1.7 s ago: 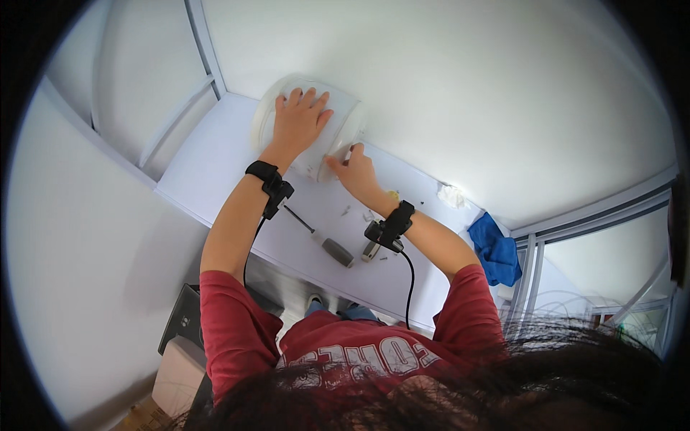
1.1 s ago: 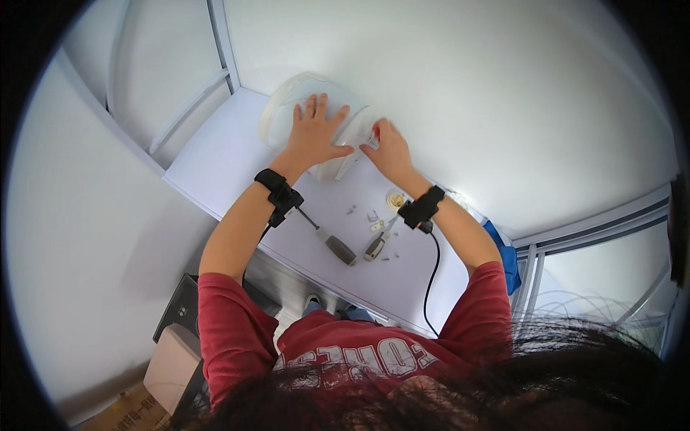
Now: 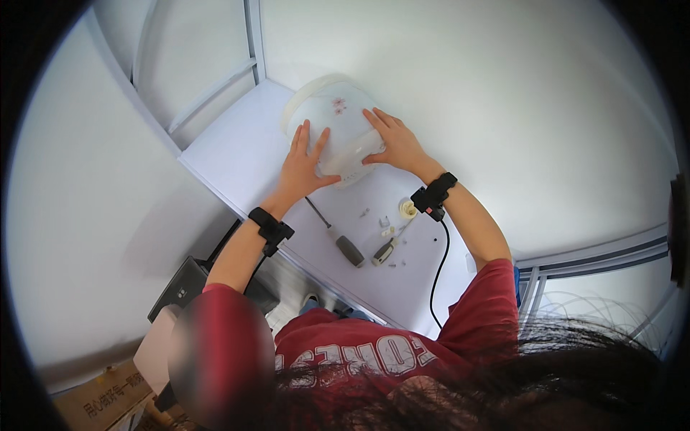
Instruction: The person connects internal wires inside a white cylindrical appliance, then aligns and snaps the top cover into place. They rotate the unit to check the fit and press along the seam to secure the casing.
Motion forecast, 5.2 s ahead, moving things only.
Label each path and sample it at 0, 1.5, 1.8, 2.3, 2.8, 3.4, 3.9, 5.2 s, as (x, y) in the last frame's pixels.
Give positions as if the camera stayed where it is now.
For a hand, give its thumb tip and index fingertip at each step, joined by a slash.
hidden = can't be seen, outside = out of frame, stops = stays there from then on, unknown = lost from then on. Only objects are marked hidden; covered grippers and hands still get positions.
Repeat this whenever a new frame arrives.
round white vented cover: (355, 159) (352, 156) (342, 154) (344, 153) (345, 154) (345, 153) (340, 156) (339, 158)
left hand: (334, 177)/(328, 129) (331, 178)/(316, 133) (316, 171)/(299, 126) (345, 156)/(338, 109) (343, 153)/(338, 112) (334, 163)/(321, 114) (317, 168)/(296, 124) (327, 155)/(322, 115)
right hand: (363, 161)/(365, 110) (378, 155)/(365, 114) (366, 158)/(357, 116) (359, 156)/(353, 116) (364, 158)/(357, 111) (364, 151)/(360, 111) (366, 163)/(371, 128) (363, 156)/(368, 116)

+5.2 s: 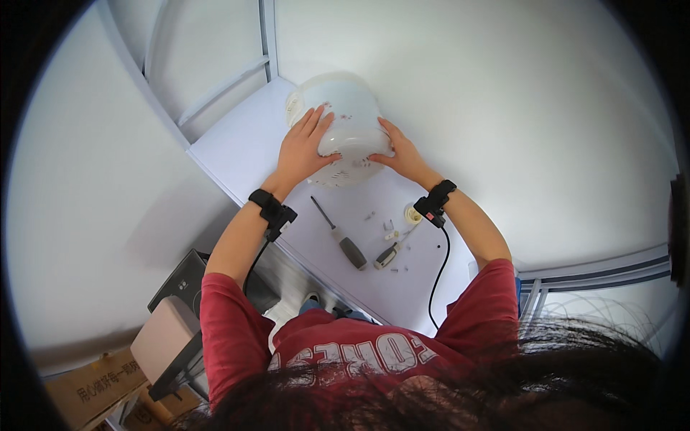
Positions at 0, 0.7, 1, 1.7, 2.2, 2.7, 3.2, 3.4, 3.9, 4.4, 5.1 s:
white floral rice cooker body: (337, 109) (344, 112) (342, 114) (339, 112) (337, 114) (336, 112) (334, 111) (335, 108) (330, 111) (334, 107) (341, 136)
round white vented cover: (347, 159) (356, 162) (352, 163) (352, 163) (349, 165) (350, 163) (348, 159) (349, 158) (339, 156) (342, 154) (341, 135)
left hand: (335, 156)/(332, 116) (350, 165)/(349, 119) (332, 176)/(310, 129) (341, 168)/(329, 121) (347, 168)/(332, 123) (356, 161)/(340, 122) (344, 159)/(327, 116) (342, 159)/(325, 117) (315, 169)/(288, 130) (319, 172)/(289, 140) (311, 145)/(286, 126)
right hand: (371, 158)/(378, 119) (380, 170)/(391, 140) (380, 169)/(390, 140) (356, 166)/(345, 124) (353, 164)/(360, 118) (348, 160)/(364, 114) (366, 159)/(361, 119) (363, 159)/(361, 121) (363, 162)/(361, 118) (369, 166)/(371, 120) (370, 135)/(387, 104)

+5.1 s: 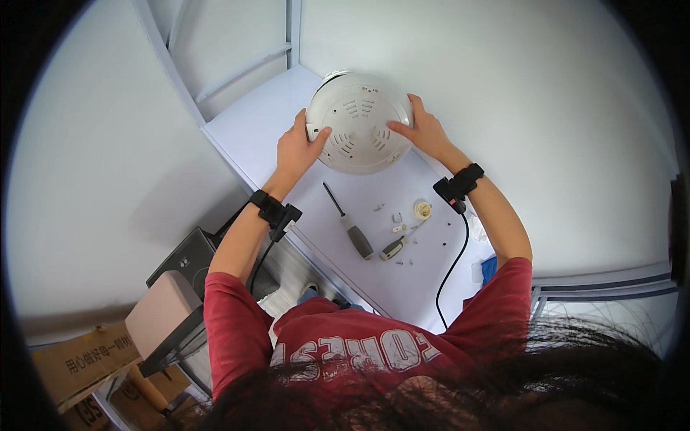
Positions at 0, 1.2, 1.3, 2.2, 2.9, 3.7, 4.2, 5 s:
white floral rice cooker body: (359, 124) (356, 189) (354, 190) (353, 193) (355, 196) (346, 194) (349, 195) (353, 181)
round white vented cover: (359, 123) (357, 126) (354, 127) (345, 130) (346, 130) (348, 130) (357, 129) (361, 112)
left hand: (328, 130)/(305, 109) (321, 118)/(299, 122) (320, 119)/(297, 124) (363, 183)/(386, 142) (366, 183)/(388, 141) (334, 178)/(305, 117) (334, 179)/(314, 123) (347, 162)/(338, 116)
right hand: (388, 125)/(407, 97) (382, 108)/(397, 108) (380, 105)/(394, 108) (377, 102)/(393, 103) (378, 112)/(381, 109) (379, 102)/(393, 96) (385, 157)/(379, 128) (375, 154)/(374, 129)

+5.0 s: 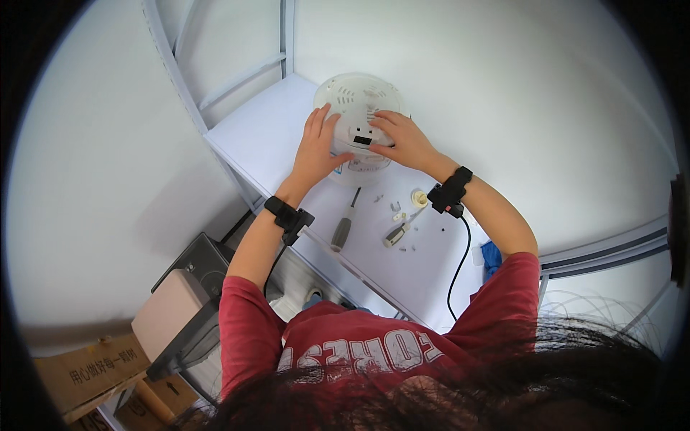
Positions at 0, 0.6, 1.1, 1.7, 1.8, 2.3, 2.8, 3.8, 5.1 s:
round white vented cover: (359, 110) (360, 111) (358, 109) (362, 109) (363, 110) (364, 100) (368, 107) (382, 114) (389, 114)
left hand: (348, 157)/(338, 115) (347, 158)/(334, 110) (347, 156)/(315, 107) (345, 144)/(318, 101) (346, 145)/(318, 102) (347, 145)/(313, 98) (344, 142)/(316, 95) (345, 144)/(335, 91) (343, 126)/(338, 94)
right hand: (374, 147)/(371, 124) (378, 140)/(377, 126) (381, 138)/(380, 131) (389, 134)/(407, 99) (389, 138)/(407, 101) (388, 137)/(410, 88) (397, 133)/(417, 102) (404, 158)/(434, 119) (416, 147)/(430, 134)

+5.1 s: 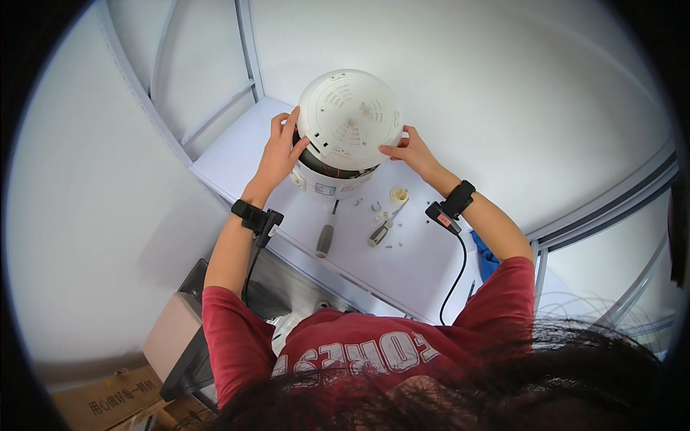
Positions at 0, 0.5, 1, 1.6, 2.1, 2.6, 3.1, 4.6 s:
white floral rice cooker body: (336, 179) (336, 179) (336, 179) (336, 179) (336, 179) (336, 179) (336, 179) (333, 161)
round white vented cover: (349, 119) (345, 124) (381, 126) (355, 123) (339, 131) (344, 133) (336, 133) (331, 114)
left hand: (307, 138)/(297, 109) (296, 137)/(296, 105) (339, 140)/(328, 112) (346, 152)/(326, 122) (314, 145)/(304, 120) (319, 149)/(306, 122) (330, 158)/(289, 135) (304, 127)/(286, 113)
right hand: (381, 145)/(395, 130) (381, 136)/(392, 139) (413, 145)/(422, 148) (382, 138)/(397, 148) (378, 144)/(378, 168) (381, 144)/(387, 161) (373, 131)/(386, 120) (361, 113)/(369, 112)

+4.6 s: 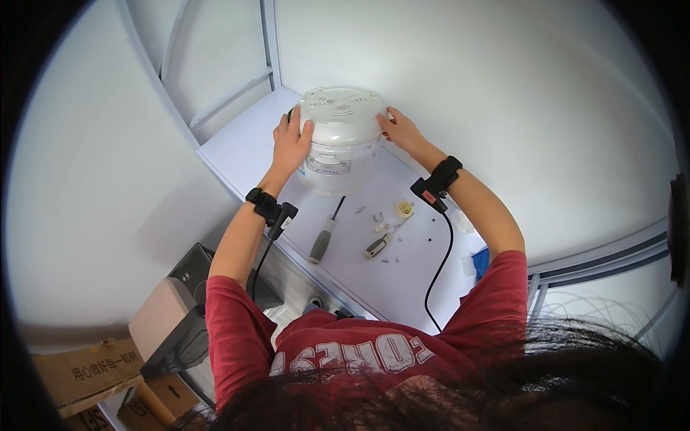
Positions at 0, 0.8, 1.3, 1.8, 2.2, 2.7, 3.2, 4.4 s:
white floral rice cooker body: (336, 164) (335, 168) (336, 172) (335, 176) (333, 178) (333, 180) (335, 184) (324, 164)
round white vented cover: (341, 113) (338, 116) (341, 120) (340, 124) (338, 126) (335, 130) (338, 136) (322, 115)
left hand: (310, 124)/(294, 108) (310, 124)/(288, 107) (315, 126)/(295, 105) (312, 118)/(292, 109) (311, 123)/(291, 115) (317, 127)/(291, 117) (324, 133)/(293, 116) (310, 127)/(269, 118)
right hand: (373, 115)/(383, 115) (369, 112)/(386, 124) (365, 118)/(380, 109) (370, 103)/(386, 113) (370, 106)/(386, 115) (356, 118)/(380, 117) (356, 124)/(379, 116) (348, 125)/(375, 109)

